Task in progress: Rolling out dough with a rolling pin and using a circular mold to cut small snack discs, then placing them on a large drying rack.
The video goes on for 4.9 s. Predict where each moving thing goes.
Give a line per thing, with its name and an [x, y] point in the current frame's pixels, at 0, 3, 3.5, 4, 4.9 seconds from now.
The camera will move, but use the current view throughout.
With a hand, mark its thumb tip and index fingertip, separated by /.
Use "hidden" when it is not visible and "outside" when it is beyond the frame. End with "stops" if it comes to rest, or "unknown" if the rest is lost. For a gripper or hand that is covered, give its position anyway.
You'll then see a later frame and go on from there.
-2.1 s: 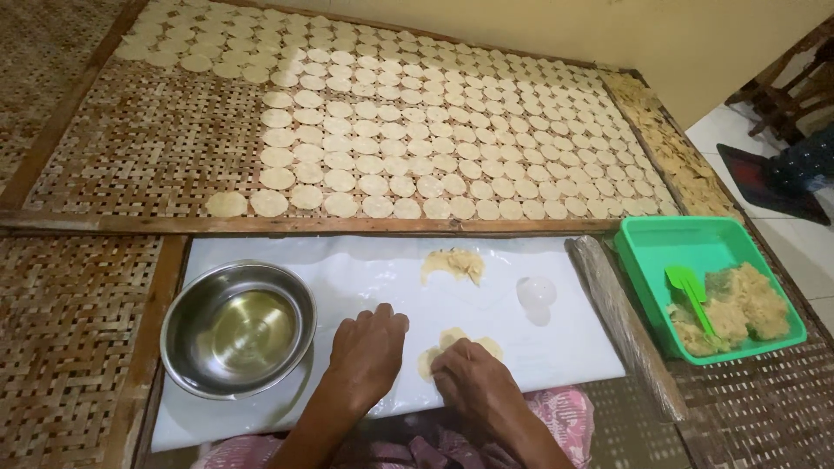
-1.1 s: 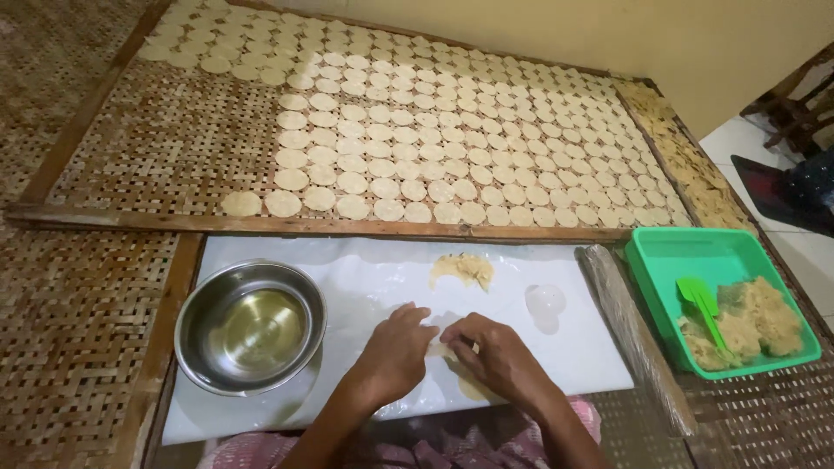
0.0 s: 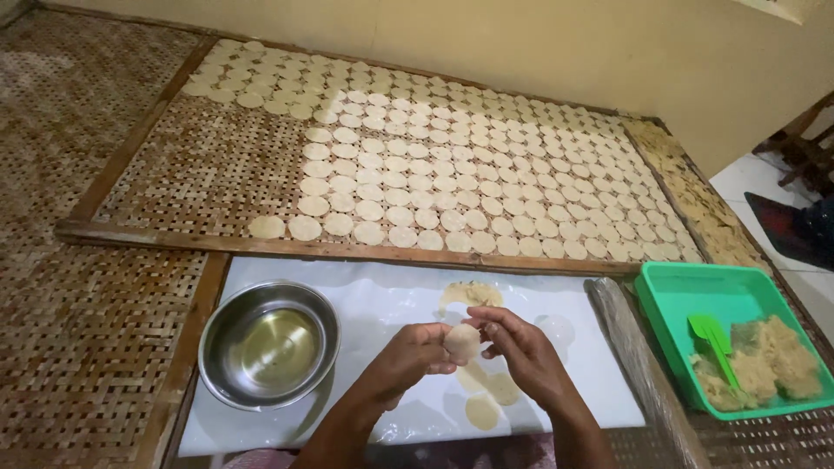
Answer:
thin round dough disc: [461, 341] [276, 199] stops
right hand: [487, 326]/[470, 316] [298, 197]/[280, 181] [300, 208]/[267, 182] [333, 205]/[300, 186] [498, 405]/[509, 396]

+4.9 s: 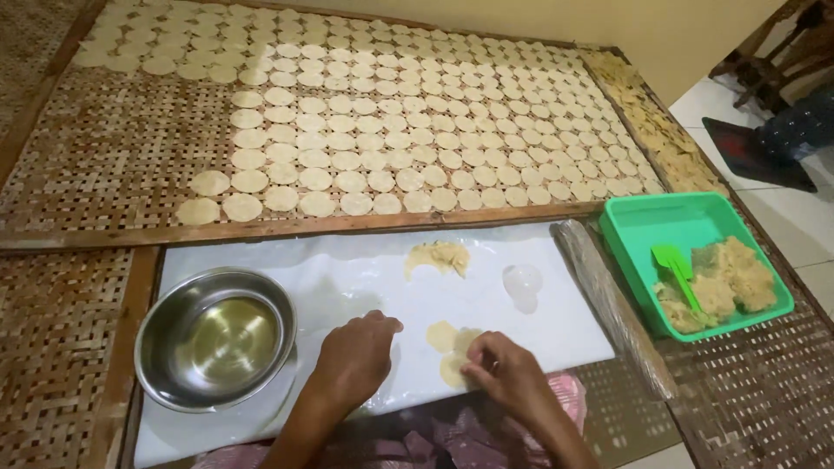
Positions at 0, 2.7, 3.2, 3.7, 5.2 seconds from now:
thin round dough disc: [455, 371] [202, 154] [190, 151] stops
right hand: [466, 369]/[477, 360] [228, 146]/[217, 138] [225, 154]/[204, 134] [226, 155]/[200, 141] [461, 349]/[456, 321]

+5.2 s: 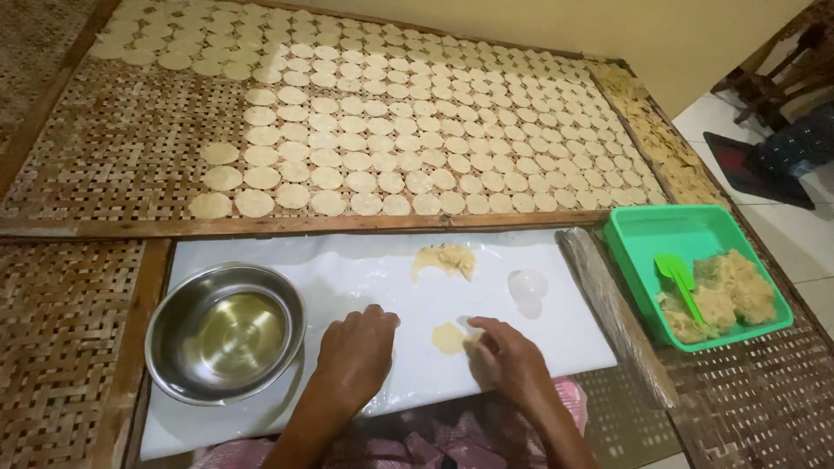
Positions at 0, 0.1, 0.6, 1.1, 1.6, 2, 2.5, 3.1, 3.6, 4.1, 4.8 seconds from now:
thin round dough disc: [448, 337] [448, 337] [448, 337] [442, 337] [447, 328] [458, 307] [430, 298] [429, 307] [419, 313] [434, 294] [432, 300]
left hand: [381, 335]/[389, 331] [382, 336]/[389, 334] [384, 334]/[388, 334] [383, 338]/[384, 342] [389, 339]/[392, 341] [396, 330]/[408, 295] [383, 283]/[402, 273] [399, 282]/[406, 265] [403, 281]/[404, 261] [396, 277]/[426, 281] [391, 272]/[422, 272]
right hand: [478, 351]/[473, 323] [494, 346]/[489, 319] [472, 347]/[471, 335] [452, 348]/[445, 327] [461, 320]/[447, 302] [458, 304]/[443, 290] [455, 284]/[441, 273] [452, 273]/[435, 265] [433, 303]/[415, 273] [452, 271]/[438, 253] [450, 271]/[433, 257]

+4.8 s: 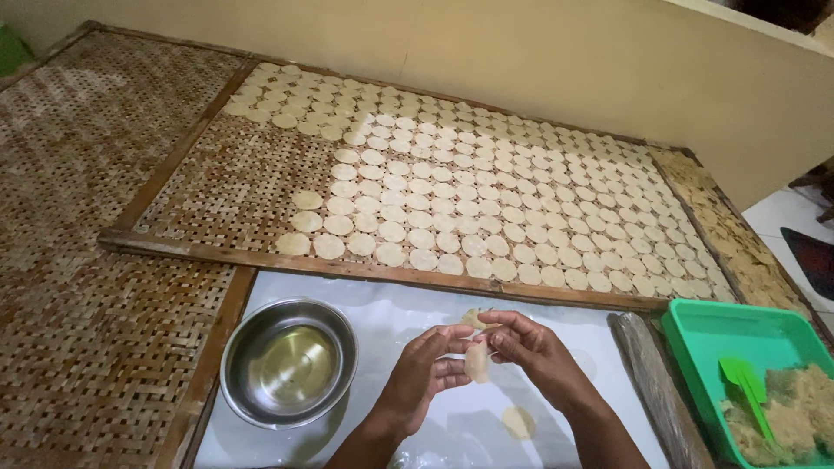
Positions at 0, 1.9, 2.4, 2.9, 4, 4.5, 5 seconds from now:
thin round dough disc: [477, 361] [315, 182] stops
right hand: [497, 335]/[480, 319] [337, 181]/[327, 168] [347, 179]/[322, 168] [485, 275]/[483, 255] [499, 418]/[511, 401] [515, 409]/[515, 398] [519, 431]/[517, 428]

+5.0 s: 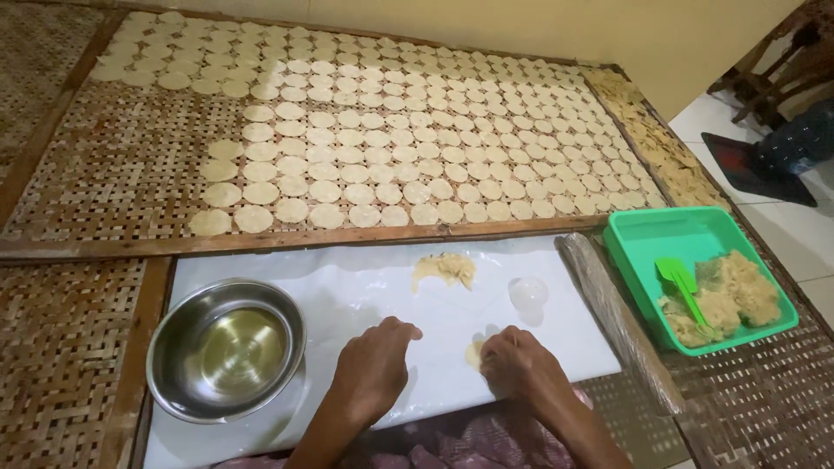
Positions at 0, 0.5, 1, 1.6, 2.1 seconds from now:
thin round dough disc: [478, 353] [477, 352] [474, 357] [478, 339] [454, 335]
left hand: [392, 351]/[414, 337] [400, 358]/[425, 340] [404, 364]/[428, 345] [421, 346]/[437, 314] [428, 311]/[444, 301]
right hand: [488, 367]/[485, 364] [490, 340]/[489, 338] [487, 377]/[484, 360] [490, 335]/[489, 332] [471, 318]/[460, 325]

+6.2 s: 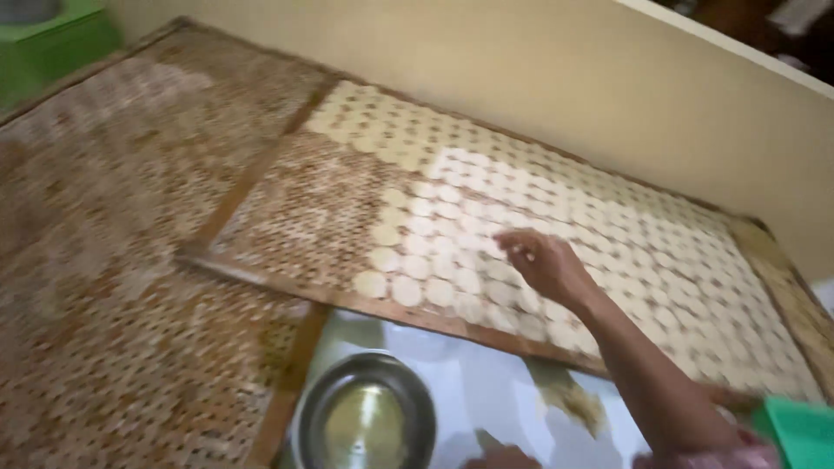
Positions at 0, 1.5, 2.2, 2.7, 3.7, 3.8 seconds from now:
ragged piece of dough: [576, 404] [567, 413] [552, 409] [569, 453] hidden hidden
right hand: [511, 254]/[500, 240] [610, 426]/[601, 413] [593, 409]/[582, 394] [595, 464]/[594, 443] outside outside

